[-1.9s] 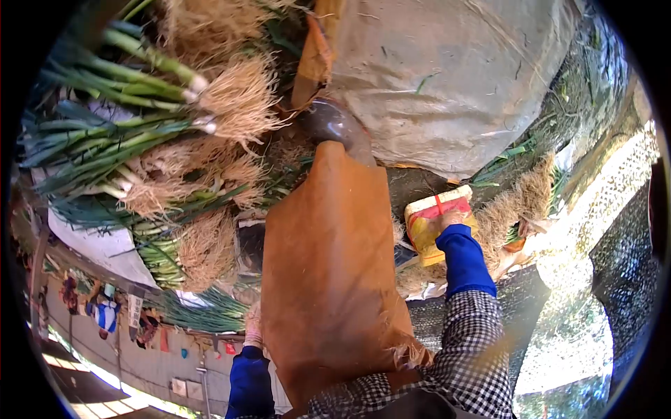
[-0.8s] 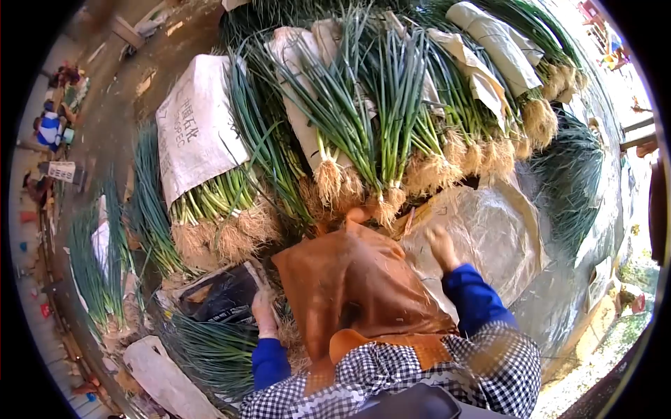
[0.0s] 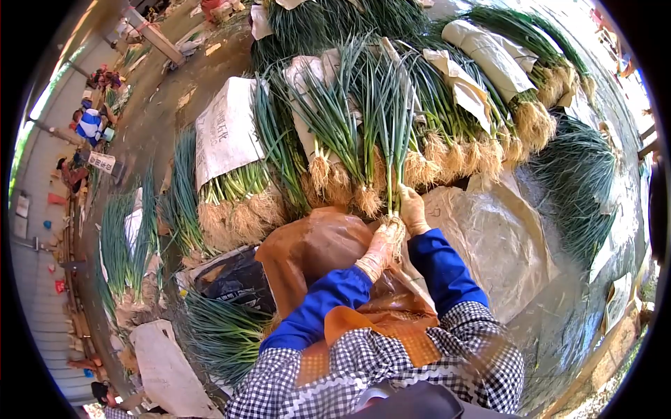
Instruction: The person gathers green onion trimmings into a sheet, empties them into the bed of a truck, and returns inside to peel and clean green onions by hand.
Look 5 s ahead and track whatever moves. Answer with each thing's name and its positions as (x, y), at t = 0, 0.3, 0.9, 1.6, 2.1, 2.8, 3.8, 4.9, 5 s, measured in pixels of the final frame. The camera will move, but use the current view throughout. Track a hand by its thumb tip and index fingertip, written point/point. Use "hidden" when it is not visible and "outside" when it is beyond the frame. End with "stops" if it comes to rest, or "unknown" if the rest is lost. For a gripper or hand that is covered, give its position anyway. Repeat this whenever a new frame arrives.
bunch of green onions: (395, 162) (385, 176) (374, 166) (384, 175) (348, 164) (359, 192) (363, 198) (365, 197) (356, 196)
left hand: (398, 237)/(401, 228) (371, 219)/(371, 213) (370, 216)/(376, 210) (386, 213)/(389, 212) (353, 198)/(360, 192) (377, 212)/(378, 209) (377, 223)/(369, 215) (380, 217)/(386, 218) (374, 217)/(380, 217)
right hand: (400, 184)/(395, 189) (437, 231)/(436, 238) (386, 188)/(384, 194) (387, 195)/(379, 201) (367, 164)/(380, 164) (425, 218)/(427, 217) (377, 223)/(381, 224) (385, 234)/(385, 235) (394, 235)/(394, 238)

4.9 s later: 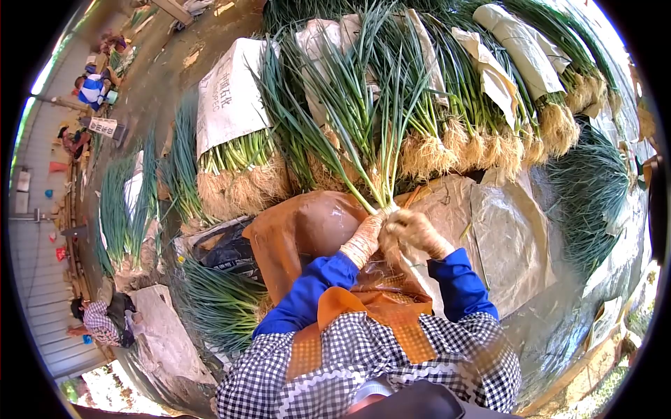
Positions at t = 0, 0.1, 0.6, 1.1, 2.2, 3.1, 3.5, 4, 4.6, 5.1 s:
bunch of green onions: (374, 178) (365, 175) (302, 158) (335, 169) (342, 176) (342, 178) (336, 179) (341, 181) (330, 169) (341, 169)
left hand: (390, 205)/(395, 207) (384, 205)/(389, 206) (337, 183)/(342, 180) (368, 201)/(371, 200) (383, 211)/(382, 207) (383, 211)/(385, 206) (382, 211)/(380, 206) (379, 207)/(380, 208) (369, 204)/(376, 201) (384, 208)/(391, 207)
right hand: (393, 228)/(393, 227) (403, 230)/(403, 232) (372, 152)/(380, 151) (365, 188)/(370, 194) (420, 204)/(421, 207) (460, 204)/(465, 206) (373, 165)/(378, 170) (460, 219)/(462, 221) (373, 162)/(375, 160) (389, 168)/(388, 179)

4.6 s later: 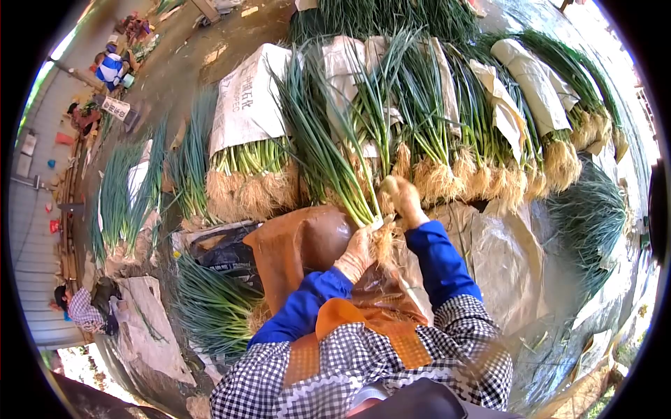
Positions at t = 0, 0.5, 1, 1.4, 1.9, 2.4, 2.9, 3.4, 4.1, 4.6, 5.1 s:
bunch of green onions: (346, 183) (356, 185) (356, 190) (355, 193) (355, 194) (351, 195) (356, 197) (350, 195) (355, 196) (353, 196) (349, 195)
left hand: (380, 222)/(387, 219) (393, 227)/(400, 227) (394, 233)/(398, 232) (398, 239)/(398, 236) (392, 233)/(395, 234) (387, 236)/(394, 233) (392, 237)/(396, 235) (384, 234)/(393, 232) (393, 235)/(385, 225) (393, 232)/(390, 223) (377, 226)/(385, 226)
right hand: (387, 182)/(388, 181) (402, 189)/(400, 200) (455, 225)/(461, 227) (384, 183)/(391, 191) (477, 242)/(484, 248) (384, 178)/(378, 192) (443, 214)/(436, 216) (419, 226)/(426, 229) (386, 213)/(395, 206) (421, 200)/(416, 206) (390, 206)/(393, 213)

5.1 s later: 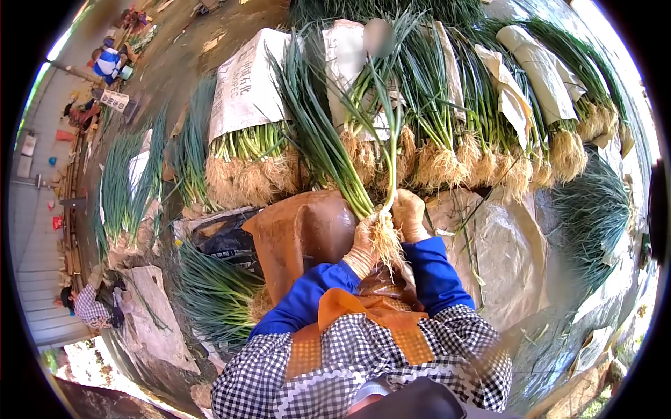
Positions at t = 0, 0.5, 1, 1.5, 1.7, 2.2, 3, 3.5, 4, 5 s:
bunch of green onions: (349, 180) (352, 160) (370, 184) (365, 186) (366, 186) (368, 183) (366, 185) (363, 185) stops
left hand: (378, 212)/(387, 212) (375, 202)/(385, 197) (402, 226)/(407, 224) (392, 219)/(400, 217) (388, 219)/(397, 217) (384, 214)/(401, 208) (382, 218)/(398, 218) (381, 216)/(393, 217) (386, 216)/(397, 213) (390, 216)/(394, 212)
right hand: (392, 192)/(395, 199) (448, 144)/(456, 147) (408, 195)/(402, 195) (447, 191)/(436, 196) (405, 197)/(402, 208) (427, 197)/(420, 196) (407, 173)/(396, 175) (409, 169)/(403, 176) (429, 211)/(427, 205) (401, 177)/(406, 180)

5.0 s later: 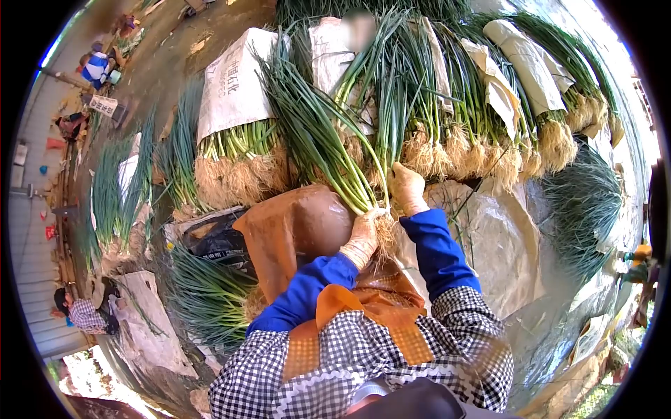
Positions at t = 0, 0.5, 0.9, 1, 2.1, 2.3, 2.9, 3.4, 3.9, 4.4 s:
bunch of green onions: (349, 180) (351, 176) (348, 177) (351, 178) (347, 176) (348, 177) (358, 178) (357, 171) (359, 162) (355, 168)
left hand: (380, 209)/(384, 205) (376, 203)/(385, 199) (376, 204)/(384, 201) (379, 206)/(385, 202) (376, 206)/(380, 202) (375, 206)/(380, 204) (386, 207)/(391, 205) (381, 203)/(387, 203) (375, 204)/(397, 193) (384, 210)/(389, 198)
right hand: (390, 170)/(395, 173) (439, 211)/(442, 206) (407, 258)/(414, 254) (423, 197)/(429, 200) (380, 177)/(385, 180) (386, 188)/(391, 193) (391, 195)/(389, 195) (393, 190)/(389, 190) (433, 131)/(443, 131) (431, 148)/(436, 149)

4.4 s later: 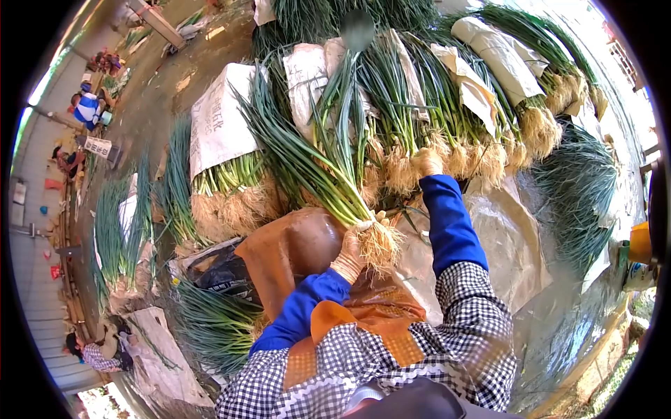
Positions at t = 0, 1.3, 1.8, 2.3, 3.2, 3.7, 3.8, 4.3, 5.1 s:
left hand: (368, 225)/(372, 213) (372, 229)/(376, 224) (364, 225)/(369, 219) (366, 226)/(373, 223) (365, 227)/(373, 221) (364, 226)/(369, 223) (364, 227)/(369, 224) (361, 227)/(371, 207) (378, 234)/(383, 230)
right hand: (411, 158)/(417, 158) (392, 201)/(400, 212) (403, 235)/(402, 237) (370, 205)/(372, 204) (396, 241)/(399, 242) (369, 203)/(365, 207) (377, 207)/(375, 215) (429, 222)/(435, 224) (386, 195)/(396, 201)

